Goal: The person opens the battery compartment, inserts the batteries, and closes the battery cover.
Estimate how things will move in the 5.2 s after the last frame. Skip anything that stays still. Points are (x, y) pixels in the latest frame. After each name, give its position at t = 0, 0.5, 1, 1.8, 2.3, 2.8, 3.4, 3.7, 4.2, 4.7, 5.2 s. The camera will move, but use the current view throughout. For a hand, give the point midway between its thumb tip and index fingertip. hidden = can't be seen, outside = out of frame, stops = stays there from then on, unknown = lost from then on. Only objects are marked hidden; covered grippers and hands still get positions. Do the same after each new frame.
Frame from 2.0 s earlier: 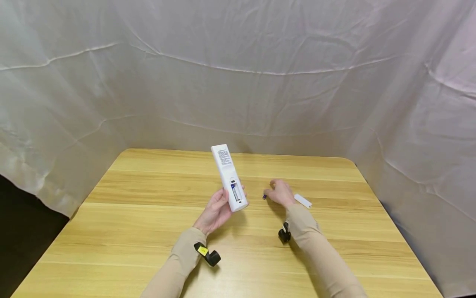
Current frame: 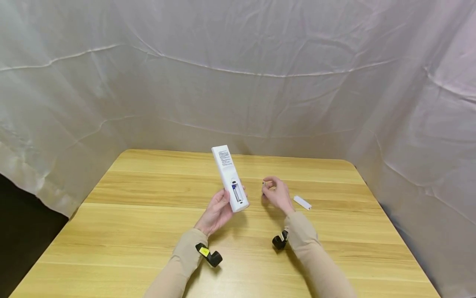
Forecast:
blue and silver battery: (263, 188) (257, 182) (254, 181) (242, 187) (241, 189) stops
right hand: (264, 184) (259, 181) (256, 181) (248, 190) (244, 194) stops

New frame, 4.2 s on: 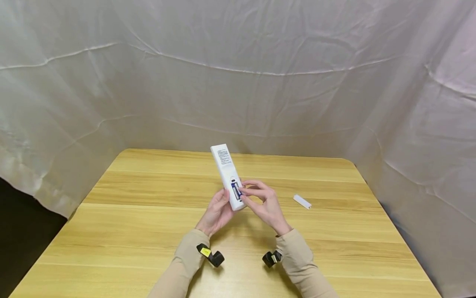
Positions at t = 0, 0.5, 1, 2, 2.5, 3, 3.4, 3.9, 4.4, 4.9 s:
right hand: (242, 194) (241, 194) (240, 192) (239, 191) (245, 189) (260, 189) (273, 194) (295, 194) (305, 199) (307, 203)

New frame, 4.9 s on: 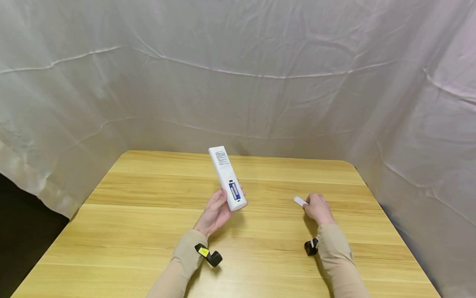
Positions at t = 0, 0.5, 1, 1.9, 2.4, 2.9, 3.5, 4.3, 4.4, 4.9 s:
white battery cover: (301, 202) (303, 203) (300, 205) (306, 196) (303, 189) (296, 188) (288, 186) (269, 187) (266, 189) (255, 190)
right hand: (307, 205) (309, 206) (307, 209) (301, 197) (302, 189) (299, 185) (291, 181) (274, 179) (271, 179) (261, 180)

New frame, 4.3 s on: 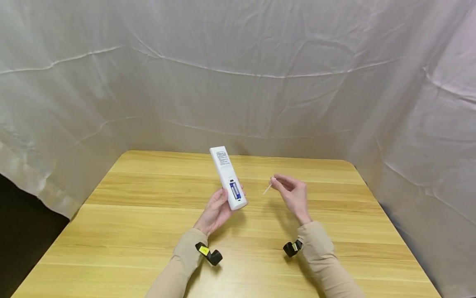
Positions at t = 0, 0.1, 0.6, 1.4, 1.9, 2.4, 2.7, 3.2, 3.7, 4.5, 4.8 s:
white battery cover: (269, 187) (265, 188) (254, 189) (247, 190) (246, 191) (243, 192) (242, 192) (242, 192) stops
right hand: (274, 179) (271, 179) (261, 179) (253, 179) (248, 180) (242, 182) (240, 183) stops

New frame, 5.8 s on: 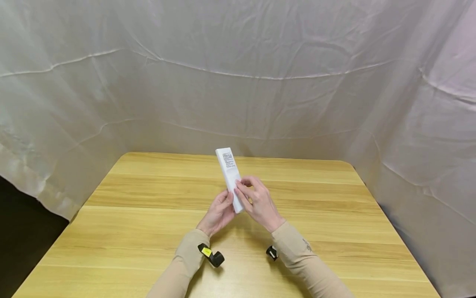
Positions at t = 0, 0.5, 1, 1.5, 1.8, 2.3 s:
right hand: (237, 187) (237, 187) (238, 187) (241, 187) (245, 188) (252, 192)

